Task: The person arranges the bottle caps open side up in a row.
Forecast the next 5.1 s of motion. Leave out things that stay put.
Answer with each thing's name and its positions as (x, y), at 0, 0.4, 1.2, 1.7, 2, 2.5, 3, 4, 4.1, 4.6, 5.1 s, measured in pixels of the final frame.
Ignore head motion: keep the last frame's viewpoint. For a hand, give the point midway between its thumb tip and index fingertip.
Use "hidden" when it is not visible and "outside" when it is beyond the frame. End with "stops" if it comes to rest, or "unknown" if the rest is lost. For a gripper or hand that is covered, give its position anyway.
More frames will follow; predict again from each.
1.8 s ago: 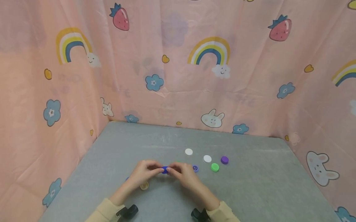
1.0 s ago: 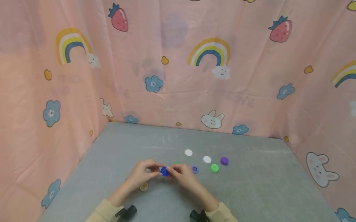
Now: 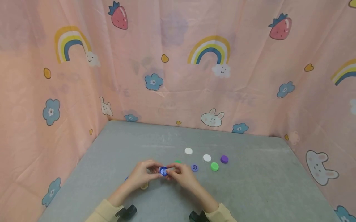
dark blue bottle cap: (164, 171) (163, 171) (164, 179) (162, 182) (162, 183) (160, 186) stops
left hand: (168, 171) (168, 171) (169, 178) (168, 182) (167, 182) (165, 185) (164, 185) (172, 170) (173, 168) (180, 162) (180, 162)
right hand: (171, 168) (170, 171) (171, 179) (170, 183) (169, 185) (168, 186) (168, 187) (178, 171) (179, 168) (185, 160) (185, 161)

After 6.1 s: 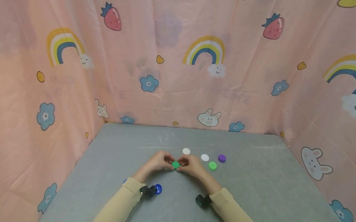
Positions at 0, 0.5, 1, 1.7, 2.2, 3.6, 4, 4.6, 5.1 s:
dark green bottle cap: (176, 165) (175, 165) (176, 164) (176, 162) (175, 164) (174, 173) (175, 172) stops
left hand: (180, 165) (180, 165) (180, 164) (181, 163) (180, 165) (178, 173) (180, 171) stops
right hand: (182, 165) (182, 165) (182, 164) (182, 163) (181, 165) (180, 173) (181, 170) (184, 169) (184, 170)

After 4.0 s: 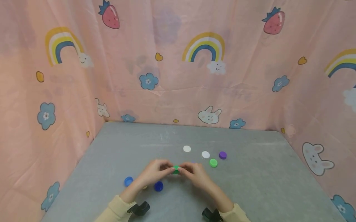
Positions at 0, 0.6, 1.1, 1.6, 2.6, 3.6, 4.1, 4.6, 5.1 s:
dark green bottle cap: (176, 170) (178, 170) (178, 170) (177, 169) (174, 175) (173, 185) stops
left hand: (181, 168) (183, 167) (182, 168) (181, 169) (180, 174) (177, 184) (176, 186) (176, 171) (181, 155)
right hand: (182, 168) (185, 167) (185, 168) (184, 167) (181, 175) (180, 185) (180, 186) (186, 172) (196, 149)

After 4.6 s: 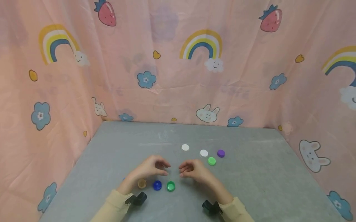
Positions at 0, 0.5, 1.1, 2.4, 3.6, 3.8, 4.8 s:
white bottle cap with clear rim: (185, 147) (185, 147) (185, 147) (185, 147) (187, 155) (187, 159) (185, 171)
left hand: (174, 169) (180, 154) (188, 144) (189, 147) (191, 155) (191, 159) (189, 171)
right hand: (185, 171) (195, 147) (195, 143) (191, 148) (193, 156) (193, 159) (191, 171)

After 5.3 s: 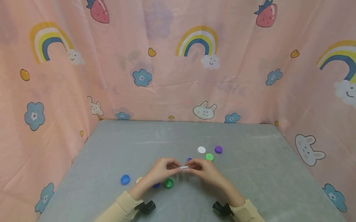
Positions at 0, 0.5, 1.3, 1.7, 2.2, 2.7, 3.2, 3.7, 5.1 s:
white bottle cap with clear rim: (184, 168) (185, 166) (185, 167) (185, 167) (185, 167) (184, 171) (183, 179) (183, 184) (183, 184)
left hand: (187, 168) (188, 166) (189, 166) (188, 166) (188, 167) (188, 170) (187, 179) (187, 183) (192, 158)
right hand: (191, 167) (193, 166) (194, 165) (192, 165) (192, 167) (191, 171) (191, 180) (192, 183) (196, 161)

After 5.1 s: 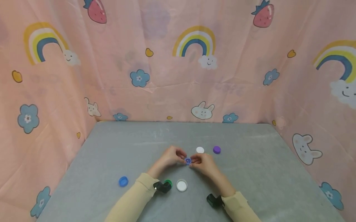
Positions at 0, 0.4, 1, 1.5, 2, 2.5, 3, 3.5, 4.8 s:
lavender bottle cap with blue logo: (189, 161) (188, 162) (188, 161) (188, 161) (190, 161) (191, 167) (192, 171) (195, 172) (195, 170)
left hand: (191, 159) (191, 160) (191, 161) (192, 161) (196, 161) (196, 166) (197, 171) (200, 171) (202, 171)
right hand: (195, 161) (194, 161) (194, 162) (194, 161) (196, 161) (197, 167) (199, 171) (202, 171) (201, 167)

